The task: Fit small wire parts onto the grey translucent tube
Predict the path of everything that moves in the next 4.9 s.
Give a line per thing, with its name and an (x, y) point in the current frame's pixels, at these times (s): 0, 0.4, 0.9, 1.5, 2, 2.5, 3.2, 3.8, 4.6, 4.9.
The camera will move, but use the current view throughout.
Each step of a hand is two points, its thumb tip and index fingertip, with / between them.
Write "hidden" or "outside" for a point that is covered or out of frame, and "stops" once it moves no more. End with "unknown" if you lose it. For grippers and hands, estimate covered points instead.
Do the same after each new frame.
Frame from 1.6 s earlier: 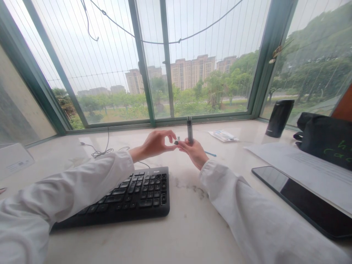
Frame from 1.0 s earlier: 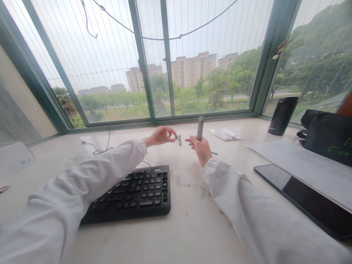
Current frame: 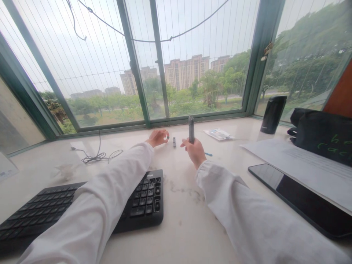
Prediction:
grey translucent tube tool with wire prongs: (191, 131) (192, 130) (180, 133) (158, 144) (154, 147) (154, 147) (154, 148) (156, 148) (151, 151) (153, 150)
small black keycap: (167, 137) (168, 138) (167, 147) (146, 169) (142, 175) (142, 175) (143, 173) (144, 173) (145, 179) (144, 179)
right hand: (183, 140)/(186, 143) (183, 140)/(187, 143) (167, 146)/(179, 148) (148, 169)/(163, 163) (144, 178)/(160, 166) (145, 179)/(159, 166) (145, 176)/(160, 167) (146, 175)/(162, 166) (143, 176)/(159, 169) (147, 163)/(154, 169)

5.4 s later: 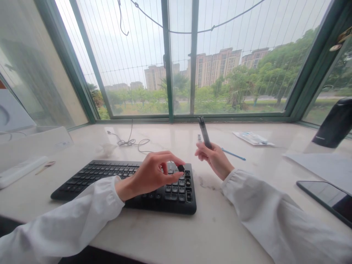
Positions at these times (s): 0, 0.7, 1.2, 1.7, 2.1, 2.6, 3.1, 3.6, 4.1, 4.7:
grey translucent tube tool with wire prongs: (205, 134) (188, 146) (190, 144) (188, 145) (189, 144) (191, 143) (191, 143) (198, 138) (198, 139) (220, 130)
small black keycap: (181, 169) (182, 169) (182, 170) (182, 170) (181, 169) (183, 173) (183, 174) (175, 158) (175, 154) (175, 150)
left hand: (182, 173)/(183, 166) (179, 173)/(183, 164) (178, 174)/(187, 164) (179, 174)/(185, 165) (179, 173)/(186, 167) (181, 179)/(183, 171) (181, 181)/(180, 172) (176, 164)/(174, 158) (175, 158)/(175, 153) (175, 151)/(175, 149)
right hand: (195, 143)/(200, 151) (185, 170)/(195, 166) (185, 175)/(195, 164) (185, 177)/(195, 164) (185, 163)/(196, 164) (188, 156)/(192, 165) (187, 155)/(192, 165) (191, 149)/(197, 157) (191, 149)/(196, 157) (215, 141)/(217, 146)

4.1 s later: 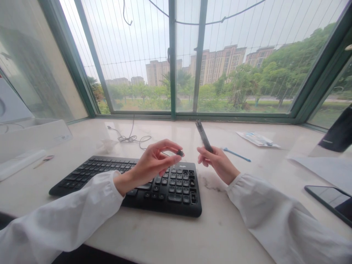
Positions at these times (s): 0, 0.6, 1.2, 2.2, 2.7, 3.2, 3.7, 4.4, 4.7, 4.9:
grey translucent tube tool with wire prongs: (204, 138) (226, 129) (217, 134) (213, 136) (218, 131) (212, 134) (198, 146) (199, 150) (204, 149) (203, 149)
small black keycap: (180, 153) (179, 148) hidden hidden (198, 133) stops
left hand: (181, 158)/(180, 152) (179, 150)/(178, 147) (200, 133)/(198, 131) unknown
right hand: (197, 148)/(201, 157) (221, 140)/(222, 146) (222, 145)/(220, 148) (219, 147)/(217, 150) (219, 137)/(217, 147) (201, 145)/(196, 152) (186, 161)/(190, 165) (183, 160)/(191, 167) (186, 159)/(193, 168) (186, 160)/(194, 169)

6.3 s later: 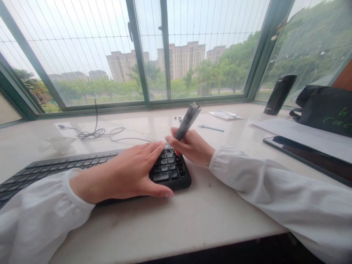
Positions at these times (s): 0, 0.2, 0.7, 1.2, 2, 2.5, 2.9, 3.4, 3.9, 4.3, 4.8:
grey translucent tube tool with wire prongs: (186, 122) (187, 125) (184, 117) (168, 119) (157, 123) (157, 123) (159, 122) (166, 121) (168, 120) (176, 123) (178, 124)
left hand: (169, 194)/(170, 150) (170, 194)/(170, 149) (164, 148)/(164, 138) (158, 146)/(161, 146) (156, 149)/(155, 151) stops
right hand: (167, 138)/(178, 146) (164, 141)/(176, 147) (166, 138)/(173, 141) (162, 137)/(175, 144) (156, 145)/(166, 148) (154, 141)/(173, 147) (157, 142)/(168, 149) (158, 136)/(169, 148) (158, 136)/(165, 147) (161, 139)/(168, 148) (166, 140)/(171, 149)

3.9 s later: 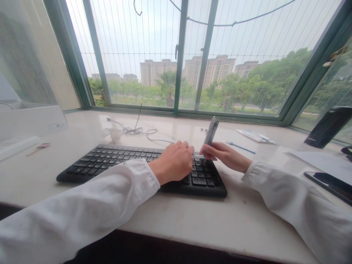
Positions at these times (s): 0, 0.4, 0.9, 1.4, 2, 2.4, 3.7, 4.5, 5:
grey translucent tube tool with wire prongs: (211, 133) (216, 137) (219, 138) (222, 137) (222, 140) (221, 138) (217, 136) (215, 135) (216, 137)
right hand: (202, 145)/(200, 155) (204, 148)/(202, 157) (207, 150)/(205, 158) (207, 153)/(208, 160) (207, 160)/(210, 163) (205, 157)/(214, 164) (202, 154)/(214, 161) (202, 152)/(212, 162) (203, 156)/(210, 159)

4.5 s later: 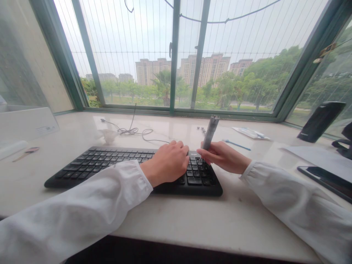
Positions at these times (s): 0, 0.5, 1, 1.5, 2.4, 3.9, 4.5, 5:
grey translucent tube tool with wire prongs: (210, 133) (211, 136) (212, 135) (208, 133) (211, 135) (204, 132) stops
left hand: (190, 157)/(186, 156) (190, 157)/(187, 156) (190, 157)/(186, 156) (190, 157)/(187, 156) (193, 156)/(194, 156) (197, 156)/(198, 159) (196, 157)/(197, 160) (195, 159)/(198, 163)
right hand: (197, 152)/(208, 161) (198, 155)/(206, 159) (199, 151)/(208, 162) (197, 149)/(210, 160) (199, 155)/(210, 164) (200, 143)/(204, 160) (199, 142)/(204, 160) (200, 149)/(200, 155)

